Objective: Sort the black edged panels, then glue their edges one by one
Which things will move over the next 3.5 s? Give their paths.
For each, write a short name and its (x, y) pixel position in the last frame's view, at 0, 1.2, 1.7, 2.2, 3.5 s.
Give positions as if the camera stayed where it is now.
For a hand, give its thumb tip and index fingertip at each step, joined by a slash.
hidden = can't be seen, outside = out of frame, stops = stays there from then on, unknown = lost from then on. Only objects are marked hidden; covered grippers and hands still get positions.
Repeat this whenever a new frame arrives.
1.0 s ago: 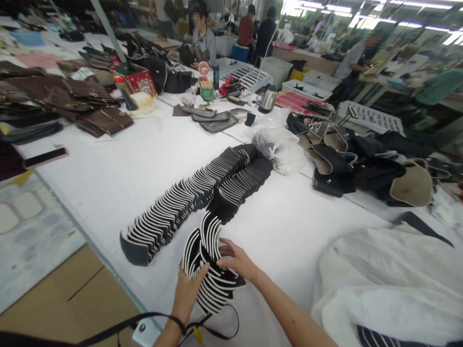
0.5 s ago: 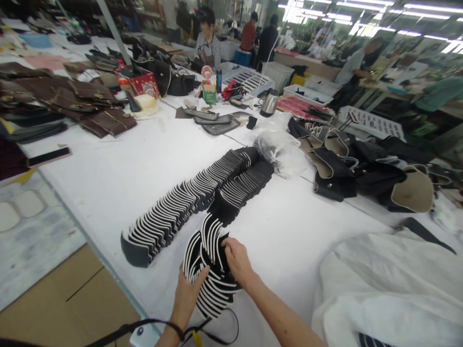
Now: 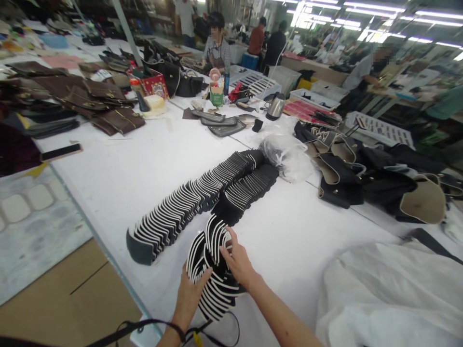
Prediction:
right hand: (223, 247)/(225, 228) (210, 243)/(217, 225) (216, 236)/(223, 215) (207, 258)/(212, 244) (218, 292)/(222, 265)

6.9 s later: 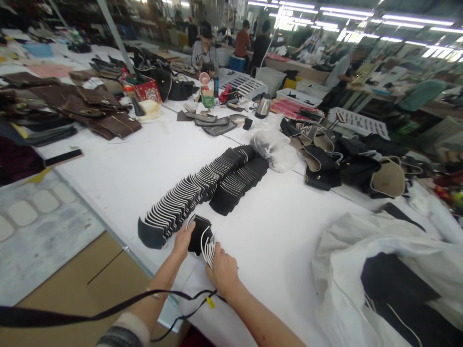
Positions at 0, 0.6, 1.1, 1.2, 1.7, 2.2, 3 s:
stack of black white-edged panels: (202, 237) (212, 251) (215, 253) (217, 253) (214, 251) (213, 250) (212, 248)
left hand: (194, 222)/(196, 223) (212, 244)/(205, 235) (212, 245)/(204, 234) (212, 245)/(203, 235) (211, 246)/(202, 235) (210, 245)/(202, 235) (203, 239)/(202, 234)
right hand: (213, 265)/(218, 244) (212, 268)/(218, 244) (222, 256)/(223, 240) (228, 252)/(227, 234) (218, 259)/(219, 250) (211, 268)/(213, 254) (207, 259)/(211, 251)

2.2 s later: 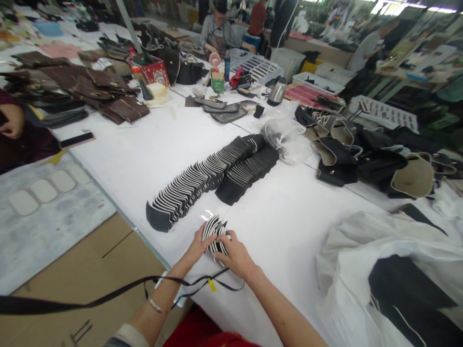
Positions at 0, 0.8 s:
right hand: (215, 254)/(217, 241) (210, 245)/(215, 238)

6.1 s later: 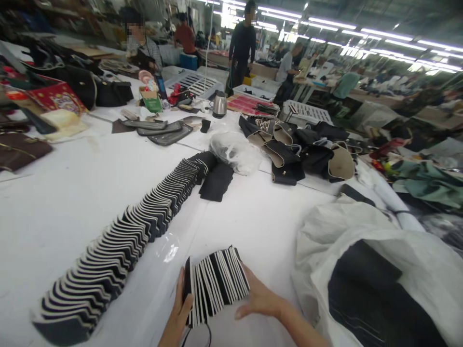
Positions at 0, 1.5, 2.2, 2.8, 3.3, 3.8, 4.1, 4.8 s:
left hand: (192, 284)/(183, 268) (204, 282)/(183, 268) stops
right hand: (237, 316)/(232, 262) (242, 268)/(237, 255) (236, 265)/(228, 262) (232, 266)/(224, 261) (229, 268)/(222, 259) (221, 268)/(221, 260) (218, 273)/(214, 266) (213, 277)/(209, 269)

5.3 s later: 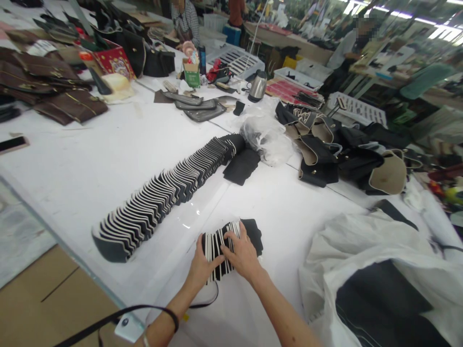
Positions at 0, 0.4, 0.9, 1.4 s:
left hand: (221, 252)/(201, 234) (221, 254)/(202, 234) (209, 251)/(202, 235) (201, 253)/(202, 236)

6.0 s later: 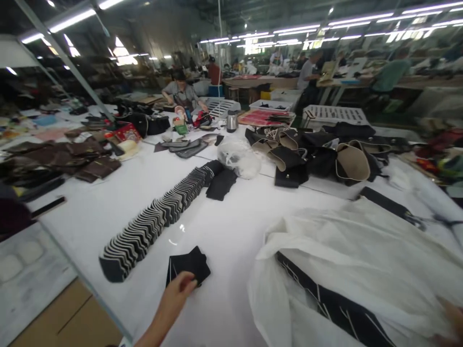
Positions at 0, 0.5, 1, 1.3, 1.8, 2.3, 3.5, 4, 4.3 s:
thin stack of black panels: (188, 267) (188, 267) (204, 217) (212, 191) (218, 195) (217, 196) hidden hidden hidden
small stack of black white-edged panels: (221, 184) (221, 184) (221, 184) (221, 184) (221, 184) (224, 182) (224, 213) (208, 262) hidden

